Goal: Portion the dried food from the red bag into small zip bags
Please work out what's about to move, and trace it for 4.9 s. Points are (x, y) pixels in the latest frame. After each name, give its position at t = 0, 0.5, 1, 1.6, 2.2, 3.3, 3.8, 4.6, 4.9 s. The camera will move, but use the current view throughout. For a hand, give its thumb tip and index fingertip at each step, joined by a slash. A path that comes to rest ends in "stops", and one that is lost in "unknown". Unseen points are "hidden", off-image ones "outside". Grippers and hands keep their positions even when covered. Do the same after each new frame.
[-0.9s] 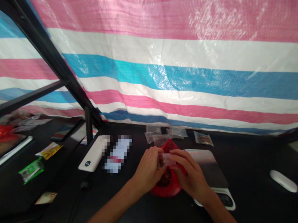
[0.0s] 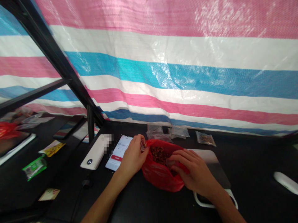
red plastic bag of dried food: (163, 167) (163, 167) (165, 165) (167, 163) (171, 168) (170, 165) stops
small clear plastic cup: (169, 163) (168, 161) (171, 161) (173, 156) (174, 150) (180, 155) (171, 157) (168, 160) hidden
small clear zip bag: (143, 145) (152, 171) (153, 171) (155, 166) (156, 156) (158, 157) (153, 157) (203, 157) (204, 160)
left hand: (145, 146)/(146, 144) (152, 180)/(156, 172) (151, 175)/(158, 175) (152, 166)/(160, 168) (158, 166)/(163, 156) (167, 161)/(163, 145) (163, 158)/(155, 138) (174, 177)/(180, 162) (170, 170)/(175, 158)
right hand: (173, 164)/(168, 163) (171, 162)/(167, 157) (178, 162)/(170, 156) (173, 165)/(164, 160) (177, 155)/(174, 147) (184, 160)/(182, 152) (173, 167)/(168, 151) (203, 158)/(199, 150) (210, 165)/(203, 149)

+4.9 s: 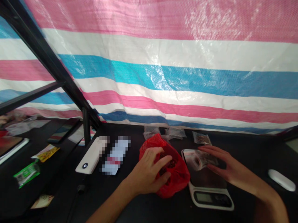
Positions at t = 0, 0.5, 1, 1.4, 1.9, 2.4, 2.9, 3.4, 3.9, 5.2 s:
red plastic bag of dried food: (165, 165) (165, 165) (160, 159) (161, 160) (159, 169) stops
small clear plastic cup: hidden hidden hidden hidden (161, 161) (165, 160) (158, 162) (157, 165) (167, 152) (158, 162)
small clear zip bag: (200, 160) (203, 161) (203, 161) (203, 160) (182, 148) (152, 153) (144, 151) (142, 151) (160, 156) (191, 150)
left hand: (167, 172)/(171, 159) (182, 207)/(185, 182) (174, 174)/(180, 168) (168, 165)/(172, 158) (166, 166)/(167, 148) (156, 155)/(158, 150) (149, 148)/(148, 149) (147, 149)/(144, 144) (165, 158)/(163, 146) (150, 146)/(146, 136)
right hand: (206, 165)/(200, 149) (212, 162)/(204, 146) (210, 162)/(202, 147) (201, 167)/(196, 149) (184, 150)/(183, 142) (166, 159)/(160, 154) (163, 164)/(153, 157) (160, 168)/(152, 161) (172, 156)/(167, 147) (194, 156)/(190, 147)

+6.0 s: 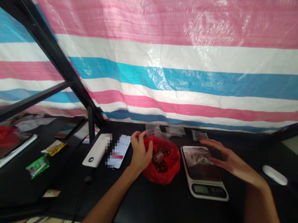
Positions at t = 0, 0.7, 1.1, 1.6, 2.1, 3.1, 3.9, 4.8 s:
small clear zip bag: (200, 158) (200, 158) (194, 149) (165, 155) (167, 156) (167, 159) (179, 149) (212, 140)
left hand: (149, 141)/(147, 133) (147, 141)/(146, 134) (152, 146)/(154, 142) (163, 152)/(166, 150) (161, 151)/(165, 152) (163, 154)/(166, 155) (161, 152)/(168, 149) (141, 145)/(149, 143)
right hand: (206, 157)/(199, 142) (198, 165)/(192, 149) (192, 150)/(190, 141) (173, 153)/(171, 143) (172, 149)/(171, 154) (168, 153)/(168, 157) (186, 143)/(185, 146) (185, 146)/(178, 142)

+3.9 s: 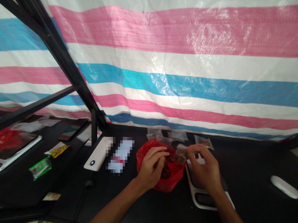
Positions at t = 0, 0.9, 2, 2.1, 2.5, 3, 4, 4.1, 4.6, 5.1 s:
red plastic bag of dried food: (162, 166) (165, 163) (167, 163) (166, 163) (166, 163) (166, 163) (168, 169) stops
small clear plastic cup: (162, 162) (162, 162) (162, 162) (162, 162) (164, 161) (165, 160) (166, 158) (166, 160) (171, 159) (161, 161)
small clear zip bag: (181, 155) (216, 147) stops
small clear zip bag: hidden hidden hidden (171, 133) (161, 151) (147, 152) (152, 153) (150, 151) (144, 145) (154, 151)
left hand: (163, 158)/(170, 154) (142, 149)/(151, 148) (148, 157)/(157, 148) (154, 160)/(163, 153) (161, 152)/(159, 140) (143, 136)/(150, 140) (159, 157)/(154, 153) (158, 154)/(154, 152) (152, 145)/(147, 138) (160, 153)/(157, 145)
right hand: (189, 150)/(188, 152) (188, 152)/(181, 148) (164, 141)/(165, 144) (165, 139)/(165, 142) (170, 151)/(164, 155) (168, 167)/(166, 162) (171, 158)/(166, 155) (170, 159)/(165, 156) (176, 159)/(170, 158) (163, 156)/(158, 153)

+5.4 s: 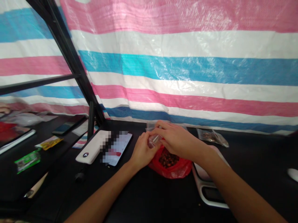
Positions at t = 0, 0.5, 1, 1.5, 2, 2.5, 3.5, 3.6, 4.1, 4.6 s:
small clear plastic cup: (156, 139) (164, 132) (167, 139) (166, 145) (165, 145) (165, 138) (172, 153) (168, 152) (167, 144) (159, 138)
small clear zip bag: (151, 142) (150, 140) (147, 139) (142, 135) (146, 136) (152, 142) (152, 148) (154, 147) (149, 140) (154, 144)
left hand: (161, 142)/(157, 137) (158, 139)/(155, 137) (152, 143)/(150, 140) (154, 132)/(147, 136) (154, 140)/(149, 137) (158, 143)/(155, 143) (156, 147)/(150, 146) (157, 151)/(154, 148) (155, 139)/(152, 140) (162, 144)/(159, 139)
right hand: (163, 138)/(152, 136) (168, 136)/(162, 133) (174, 142)/(168, 141) (172, 147)/(163, 146) (168, 152)/(165, 149) (168, 144)/(163, 140) (180, 155)/(172, 156) (174, 158)/(168, 157) (174, 149)/(169, 146) (165, 141)/(156, 139)

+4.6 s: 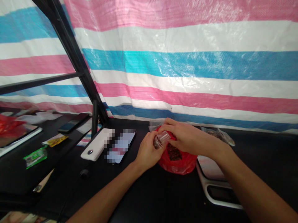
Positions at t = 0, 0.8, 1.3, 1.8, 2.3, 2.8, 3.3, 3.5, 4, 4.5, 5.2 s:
small clear plastic cup: (163, 136) (170, 144) (161, 137) (173, 150) (170, 147) (169, 144) (170, 135) (163, 136) (165, 134) (169, 139) (174, 147)
small clear zip bag: (157, 142) (156, 142) (156, 142) (151, 135) (157, 144) (150, 138) (154, 140) (156, 141) (157, 141) (153, 140) (213, 145)
left hand: (166, 142)/(162, 137) (159, 145)/(158, 142) (163, 140)/(161, 138) (157, 137)/(152, 130) (164, 145)/(158, 142) (155, 140)/(152, 139) (162, 140)/(158, 141) (163, 141)/(161, 140) (164, 140)/(161, 138) (159, 138)/(153, 133) (170, 157)/(171, 146)
right hand: (169, 139)/(160, 137) (173, 147)/(167, 145) (165, 138)/(156, 137) (168, 144)/(161, 136) (173, 150)/(171, 151) (174, 147)/(169, 146) (175, 140)/(172, 136) (169, 140)/(163, 137) (169, 138)/(163, 137) (159, 147)/(158, 143) (219, 134)/(220, 136)

